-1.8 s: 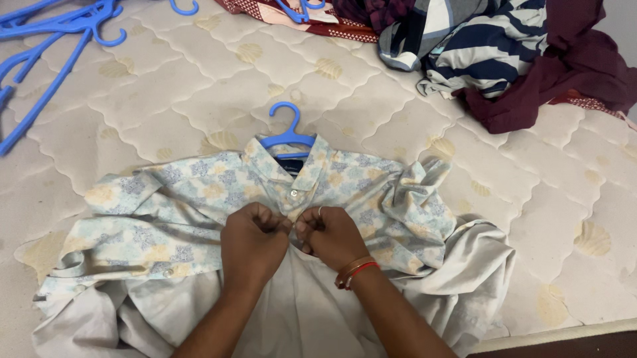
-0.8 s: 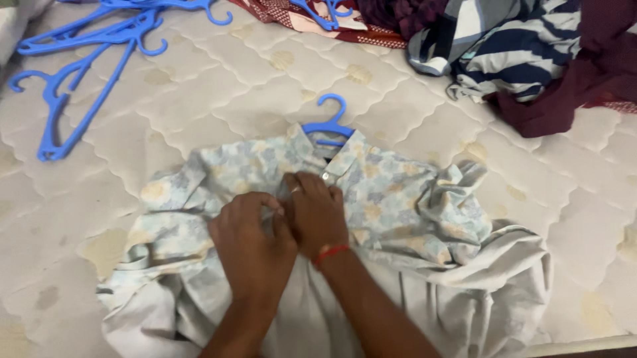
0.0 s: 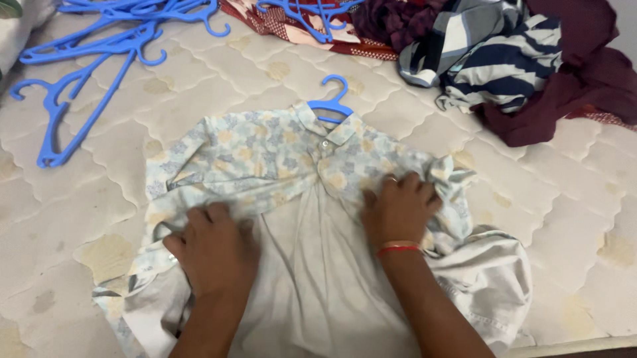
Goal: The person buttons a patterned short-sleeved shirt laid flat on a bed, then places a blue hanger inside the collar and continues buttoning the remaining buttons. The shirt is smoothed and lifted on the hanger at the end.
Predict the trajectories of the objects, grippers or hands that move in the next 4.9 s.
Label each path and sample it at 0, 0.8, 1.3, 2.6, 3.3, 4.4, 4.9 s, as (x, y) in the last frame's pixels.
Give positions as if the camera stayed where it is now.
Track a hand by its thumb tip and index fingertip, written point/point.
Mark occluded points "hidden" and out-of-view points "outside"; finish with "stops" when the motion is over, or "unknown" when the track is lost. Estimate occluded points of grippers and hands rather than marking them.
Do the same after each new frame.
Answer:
patterned short-sleeved shirt on a blue hanger: (311, 229) (332, 229) (338, 244) (339, 238) (340, 235) (334, 254) (335, 254)
left hand: (249, 225)/(225, 213) (346, 276)/(326, 244) (329, 252)/(330, 220) (332, 245)/(337, 220) (340, 242)/(340, 227) stops
right hand: (367, 196)/(388, 187) (391, 217)/(418, 215) (480, 253)/(477, 240) (352, 249)/(355, 221) (360, 237)/(360, 234) (348, 243)/(351, 237) (349, 243)/(350, 236)

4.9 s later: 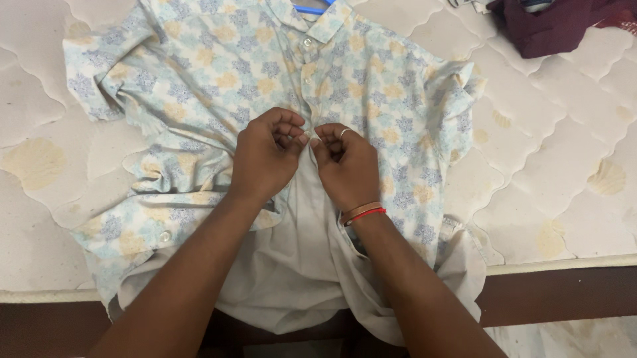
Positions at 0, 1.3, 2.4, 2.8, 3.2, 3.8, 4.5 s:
left hand: (305, 137)/(301, 126) (304, 140)/(299, 129) (304, 126)/(292, 131) (301, 137)/(290, 122) (299, 136)/(282, 137) (302, 139)/(284, 140) (295, 127)/(286, 125)
right hand: (314, 142)/(316, 135) (324, 147)/(313, 135) (307, 145)/(307, 136) (307, 145)/(308, 136) (312, 137)/(312, 134) (314, 131)/(309, 137) (326, 118)/(326, 87)

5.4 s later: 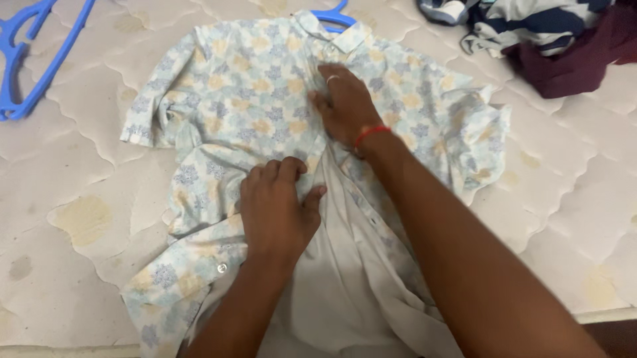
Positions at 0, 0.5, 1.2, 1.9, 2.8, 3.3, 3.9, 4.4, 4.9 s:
patterned short-sleeved shirt on a blue hanger: (314, 174) (326, 189) (333, 219) (326, 214) (332, 219) (329, 222) (324, 213) (328, 210) (328, 209)
left hand: (320, 190)/(302, 173) (302, 230)/(281, 203) (246, 232)/(193, 209) (168, 292)/(137, 262) (320, 276)/(309, 233) (320, 248)/(317, 235) (315, 220)/(313, 215) (323, 222)/(325, 215) (330, 213)/(329, 209)
right hand: (310, 92)/(320, 72) (377, 216)/(388, 216) (429, 273)/(444, 248) (483, 324)/(478, 285) (343, 286)/(354, 251) (335, 269)/(339, 259) (344, 245)/(325, 212) (344, 219)/(345, 202) (346, 218)/(339, 209)

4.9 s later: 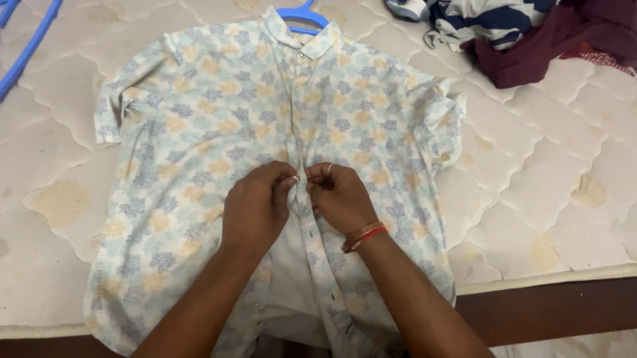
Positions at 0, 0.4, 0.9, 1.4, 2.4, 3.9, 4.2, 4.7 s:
patterned short-sleeved shirt on a blue hanger: (291, 177) (290, 178) (290, 179) (287, 178) (287, 178) (285, 191) (275, 210) (282, 231)
left hand: (291, 179)/(290, 175) (292, 179)/(292, 175) (293, 181)/(294, 170) (294, 174)/(275, 158) (292, 173)/(272, 176) (293, 240)/(279, 206) (272, 262)/(273, 230) (294, 290)/(281, 267)
right hand: (310, 186)/(303, 178) (311, 182)/(303, 180) (303, 184)/(301, 182) (296, 184)/(297, 181) (299, 178)/(299, 178) (343, 218)/(352, 184) (393, 237)/(404, 216) (446, 296)/(445, 262)

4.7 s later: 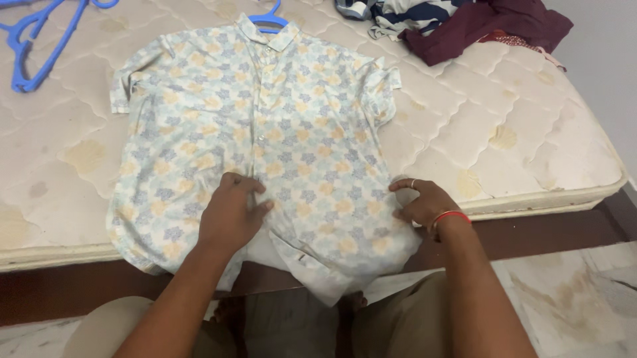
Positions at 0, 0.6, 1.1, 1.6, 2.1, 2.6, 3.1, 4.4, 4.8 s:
patterned short-sleeved shirt on a blue hanger: (257, 154) (256, 151) (258, 165) (258, 154) (267, 155) (268, 167) (269, 167) (265, 147) (267, 145)
left hand: (268, 206)/(258, 190) (152, 231)/(129, 237) (124, 281)/(99, 258) (222, 234)/(213, 224) (251, 245)/(235, 232) (237, 258)/(237, 256) (261, 203)/(253, 190) (267, 175)/(261, 175) (278, 180)/(279, 182)
right hand: (394, 215)/(394, 192) (373, 220)/(390, 198) (386, 212)/(403, 216) (355, 195)/(371, 191) (278, 223)/(296, 220) (276, 227)/(289, 225) (289, 324)/(282, 313) (283, 179)/(282, 172) (288, 180)/(289, 173)

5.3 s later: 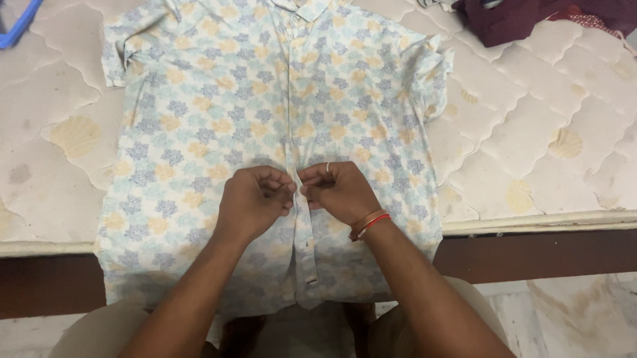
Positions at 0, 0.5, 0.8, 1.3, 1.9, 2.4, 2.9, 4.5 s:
patterned short-sleeved shirt on a blue hanger: (281, 144) (280, 144) (280, 146) (280, 146) (282, 148) (281, 149) (283, 147) (274, 83)
left hand: (293, 188)/(292, 188) (291, 186)/(292, 187) (292, 177)/(294, 182) (293, 183)/(295, 182) (294, 184)/(293, 186) (292, 185)/(277, 172) (290, 177)/(272, 163) unknown
right hand: (306, 189)/(301, 177) (304, 193)/(294, 178) (297, 189)/(296, 180) (297, 193)/(295, 182) (300, 192)/(298, 183) (297, 190)/(300, 182) (316, 163)/(315, 152) outside

